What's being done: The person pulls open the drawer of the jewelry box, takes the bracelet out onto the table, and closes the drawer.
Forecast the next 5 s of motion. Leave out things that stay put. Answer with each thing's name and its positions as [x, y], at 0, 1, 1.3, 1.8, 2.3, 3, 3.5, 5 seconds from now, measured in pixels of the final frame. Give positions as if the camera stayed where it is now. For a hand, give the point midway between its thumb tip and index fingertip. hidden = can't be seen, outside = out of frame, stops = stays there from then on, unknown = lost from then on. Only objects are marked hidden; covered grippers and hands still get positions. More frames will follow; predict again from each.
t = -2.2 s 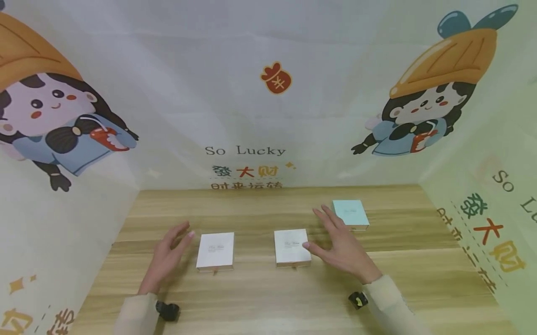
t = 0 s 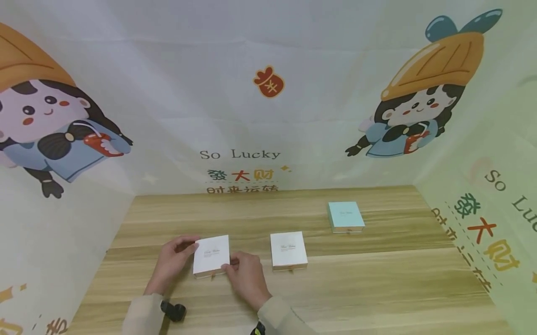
left hand: [197, 236] [189, 249] [188, 256] [188, 262] [191, 245] [212, 248] [213, 252] [210, 254]
right hand: [222, 257] [226, 244] [224, 240] [219, 238] [225, 238] [221, 255] [224, 255] [229, 254]

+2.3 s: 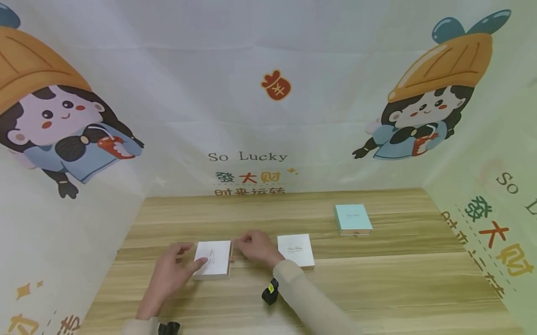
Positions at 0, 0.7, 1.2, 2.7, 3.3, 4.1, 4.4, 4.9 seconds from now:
left hand: [199, 245] [220, 249] [220, 252] stops
right hand: [232, 239] [228, 256] [231, 256] [236, 255] [243, 254] [250, 252] [252, 252] [255, 253]

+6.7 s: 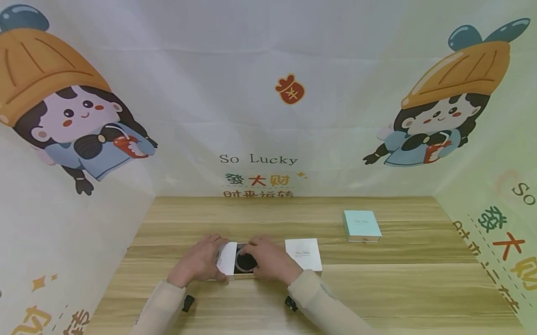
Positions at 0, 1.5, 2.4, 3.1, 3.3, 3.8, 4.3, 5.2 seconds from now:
pale bangle bracelet: [248, 259] [247, 259] [246, 260] [243, 268] [240, 281] [228, 312] [226, 324] [227, 324]
right hand: [243, 255] [242, 263] [243, 264] [236, 267] [232, 277] [224, 307] [211, 329] [210, 323]

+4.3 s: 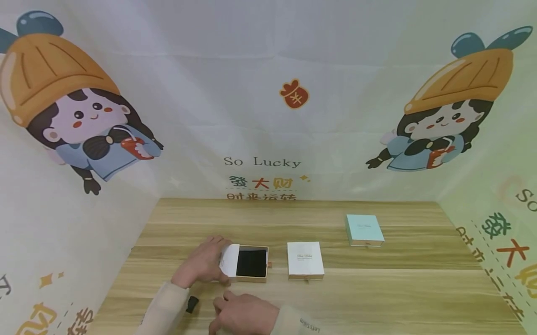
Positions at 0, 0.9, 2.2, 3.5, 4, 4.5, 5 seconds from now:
right hand: [213, 329] [212, 324] [257, 234] [268, 254] [259, 254] [255, 254] [248, 255]

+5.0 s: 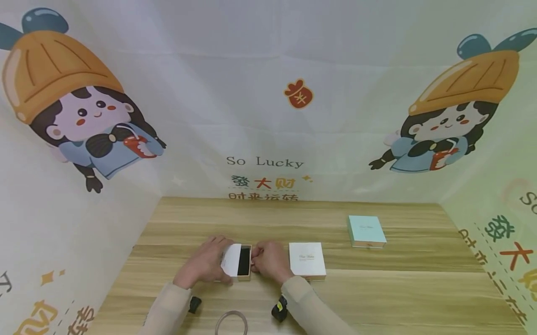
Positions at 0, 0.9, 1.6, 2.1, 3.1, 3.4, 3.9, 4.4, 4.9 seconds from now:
left hand: [229, 257] [230, 257] [227, 245] [207, 246] [208, 257] [205, 253] [205, 243] [207, 238] [207, 239]
right hand: [249, 255] [238, 256] [237, 245] [232, 242] [233, 249] [237, 251] [237, 258] [235, 262] [234, 263]

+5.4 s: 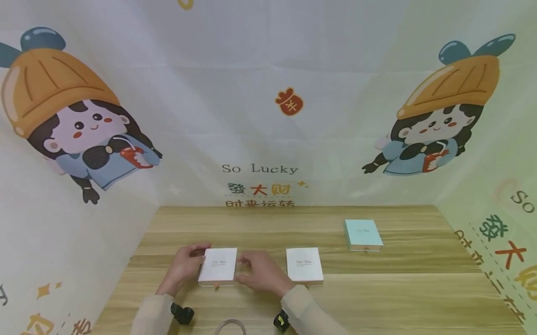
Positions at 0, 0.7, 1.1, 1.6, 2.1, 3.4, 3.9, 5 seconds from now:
white jewelry box: [305, 266] [305, 266] [305, 266] [305, 266] [304, 266] [298, 267] [293, 268] [290, 269]
left hand: [205, 246] [221, 230] [254, 227] [277, 236] [282, 242] [272, 256] [269, 267] [273, 264]
right hand: [233, 264] [257, 254] [284, 247] [307, 252] [308, 265] [307, 261] [302, 254] [298, 244]

